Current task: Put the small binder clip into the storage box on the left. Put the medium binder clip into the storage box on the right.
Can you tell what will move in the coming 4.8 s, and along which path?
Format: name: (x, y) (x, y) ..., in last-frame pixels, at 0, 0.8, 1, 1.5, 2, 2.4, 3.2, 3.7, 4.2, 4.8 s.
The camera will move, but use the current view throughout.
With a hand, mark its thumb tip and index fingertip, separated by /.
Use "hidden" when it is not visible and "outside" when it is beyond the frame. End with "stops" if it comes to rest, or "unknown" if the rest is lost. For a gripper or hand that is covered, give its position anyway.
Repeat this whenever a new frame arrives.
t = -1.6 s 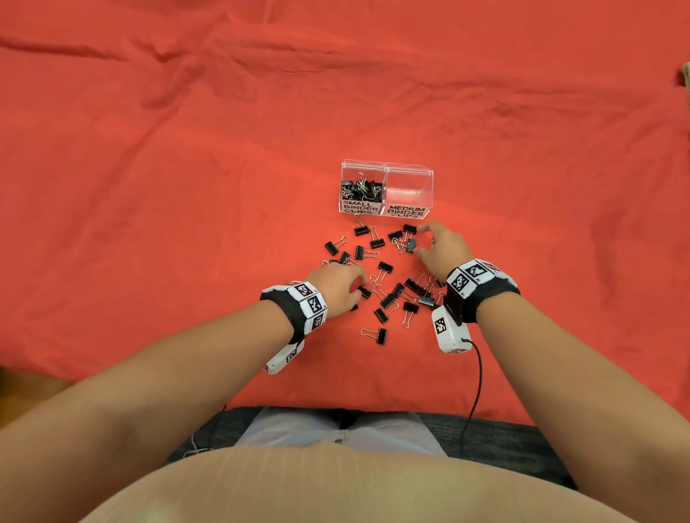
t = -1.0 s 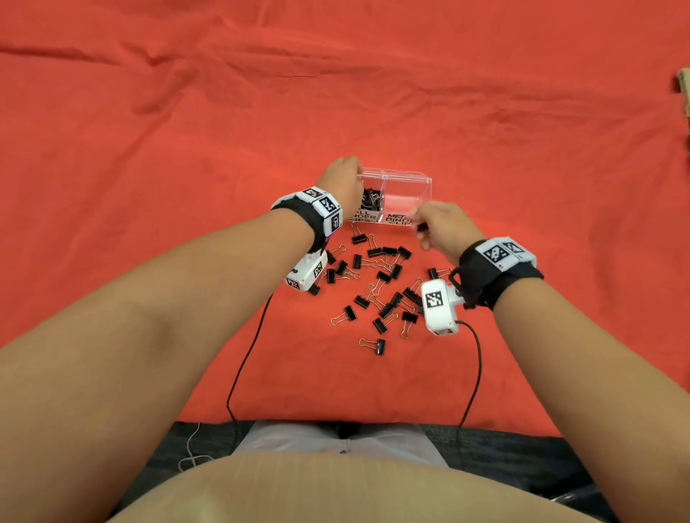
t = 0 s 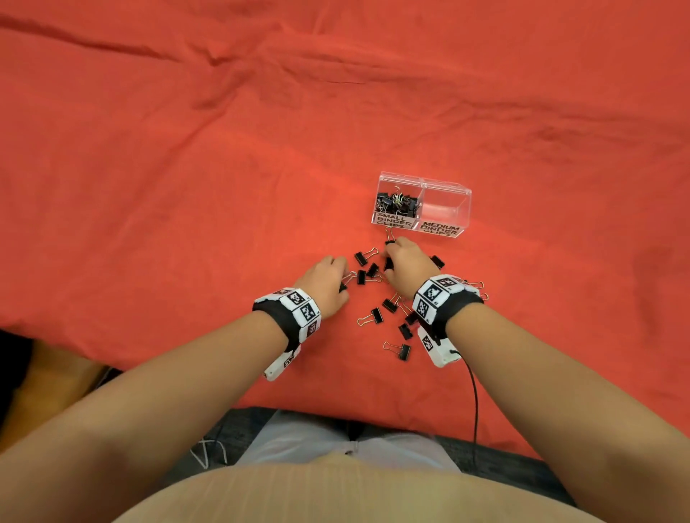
black medium binder clip: (388, 263) (391, 274) (395, 275) (450, 201) hidden hidden hidden hidden hidden hidden
black medium binder clip: (361, 259) (371, 259) (376, 258) (379, 259) (437, 213) hidden hidden hidden hidden hidden
black medium binder clip: (464, 286) (464, 286) (464, 286) (464, 286) (464, 286) (467, 284) (471, 301) (487, 249) (446, 206) (457, 208)
left hand: (345, 289)/(343, 274) (368, 260)/(365, 247) (376, 263)/(369, 250) (377, 263)/(369, 252) (445, 216)/(438, 201) (457, 221)/(463, 204) (433, 273)/(440, 256) (437, 288)/(436, 272) (422, 277)/(427, 265) (429, 278)/(429, 274)
right hand: (392, 270)/(387, 257) (382, 281)/(386, 274) (390, 280)/(390, 273) (446, 203)/(445, 197) (476, 258)/(468, 253) (463, 290)/(460, 274) (468, 306)/(461, 296) (476, 256)/(472, 248) (456, 211)/(448, 193) (441, 305)/(442, 294)

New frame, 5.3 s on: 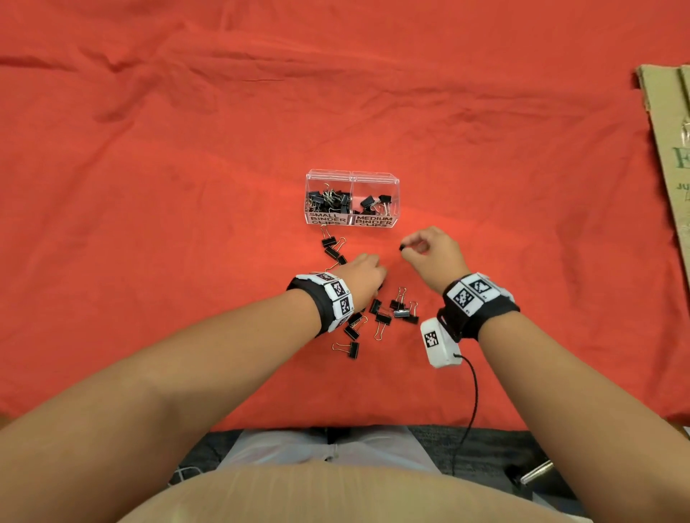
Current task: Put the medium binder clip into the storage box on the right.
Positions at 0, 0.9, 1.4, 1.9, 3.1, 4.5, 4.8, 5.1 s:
black medium binder clip: (401, 314) (401, 314) (389, 291) (406, 245) hidden hidden hidden hidden
left hand: (370, 288)/(373, 277) (378, 209)/(379, 205) (388, 204)/(387, 187) (372, 312)/(375, 287) (362, 295)/(363, 287) (311, 284)/(310, 274) (325, 258)/(330, 245) (332, 253)/(333, 245)
right hand: (403, 249)/(402, 247) (399, 302)/(395, 289) (390, 298)/(382, 286) (406, 253)/(397, 243) (382, 287)/(381, 276) (343, 272)/(347, 266) (357, 274)/(359, 271) (331, 276)/(341, 263)

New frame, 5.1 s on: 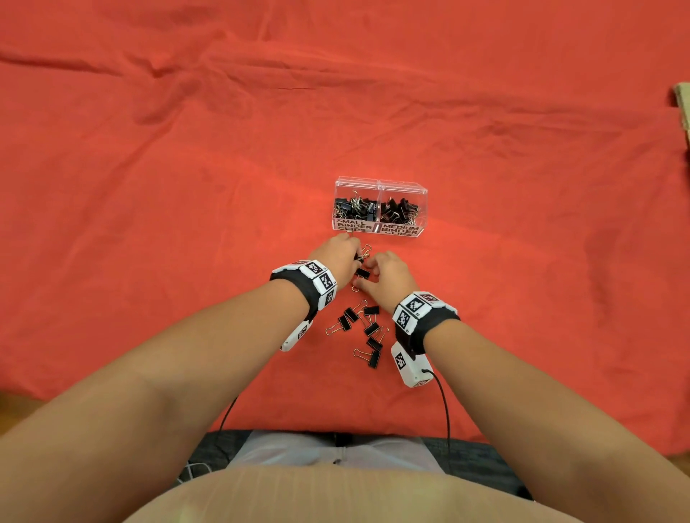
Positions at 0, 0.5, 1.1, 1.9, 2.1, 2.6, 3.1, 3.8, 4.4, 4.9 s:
black medium binder clip: (404, 329) (404, 329) (404, 329) (404, 329) (406, 327) (384, 308) (388, 307) (434, 194) hidden hidden
black medium binder clip: (351, 315) (351, 315) (351, 315) (351, 315) (351, 315) (349, 309) (374, 240) hidden hidden hidden
black medium binder clip: (353, 248) (353, 248) (353, 248) (353, 248) (353, 248) (353, 248) (353, 248) (353, 248) (353, 248) (349, 269)
left hand: (356, 260)/(357, 252) (354, 262)/(354, 257) (366, 268)/(363, 262) (402, 216)/(404, 196) (389, 243)/(393, 228) (356, 315)/(354, 295) (380, 248)/(379, 237) (381, 215)/(388, 209) (337, 258)/(349, 239) (355, 275)/(344, 264)
right hand: (354, 282)/(365, 269) (375, 284)/(370, 274) (414, 209)/(414, 208) (408, 332)/(388, 318) (411, 335)/(397, 323) (377, 314)/(372, 295) (380, 309)/(383, 308) (430, 195)/(429, 193) (415, 209)/(405, 202) (393, 279)/(393, 270)

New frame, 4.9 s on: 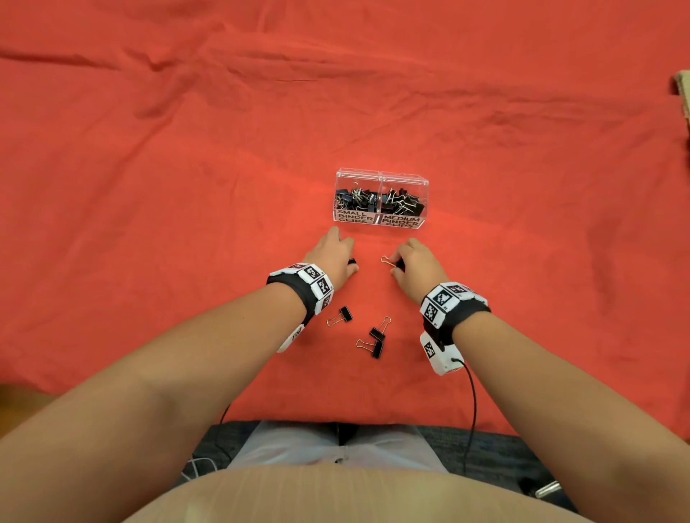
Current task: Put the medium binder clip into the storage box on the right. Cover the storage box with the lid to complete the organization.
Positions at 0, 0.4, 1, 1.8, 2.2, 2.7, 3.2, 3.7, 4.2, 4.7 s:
black medium binder clip: (376, 349) (376, 349) (376, 349) (376, 349) (374, 349) (386, 325) hidden hidden hidden hidden
black medium binder clip: (377, 334) (377, 334) (392, 320) hidden hidden hidden hidden hidden hidden hidden
black medium binder clip: (345, 314) (345, 314) (345, 314) (345, 314) (345, 314) (345, 314) (371, 250) (400, 181) hidden hidden
black medium binder clip: (351, 261) (347, 293) (348, 307) (357, 280) (393, 195) hidden hidden hidden hidden hidden
left hand: (357, 266)/(346, 255) (352, 306)/(360, 275) (344, 309)/(357, 284) (364, 285)/(365, 275) (400, 200)/(390, 190) (401, 215)/(394, 206) (366, 303)/(360, 288) (400, 181)/(397, 174) (402, 203)/(394, 200) (333, 172)/(333, 167)
right hand: (395, 270)/(395, 261) (380, 334)/(366, 317) (384, 328)/(388, 319) (416, 194)/(412, 187) (369, 343)/(369, 327) (381, 331)/(378, 323) (429, 209)/(432, 213) (408, 207)/(410, 208) (422, 195)/(422, 198) (430, 184)/(428, 189)

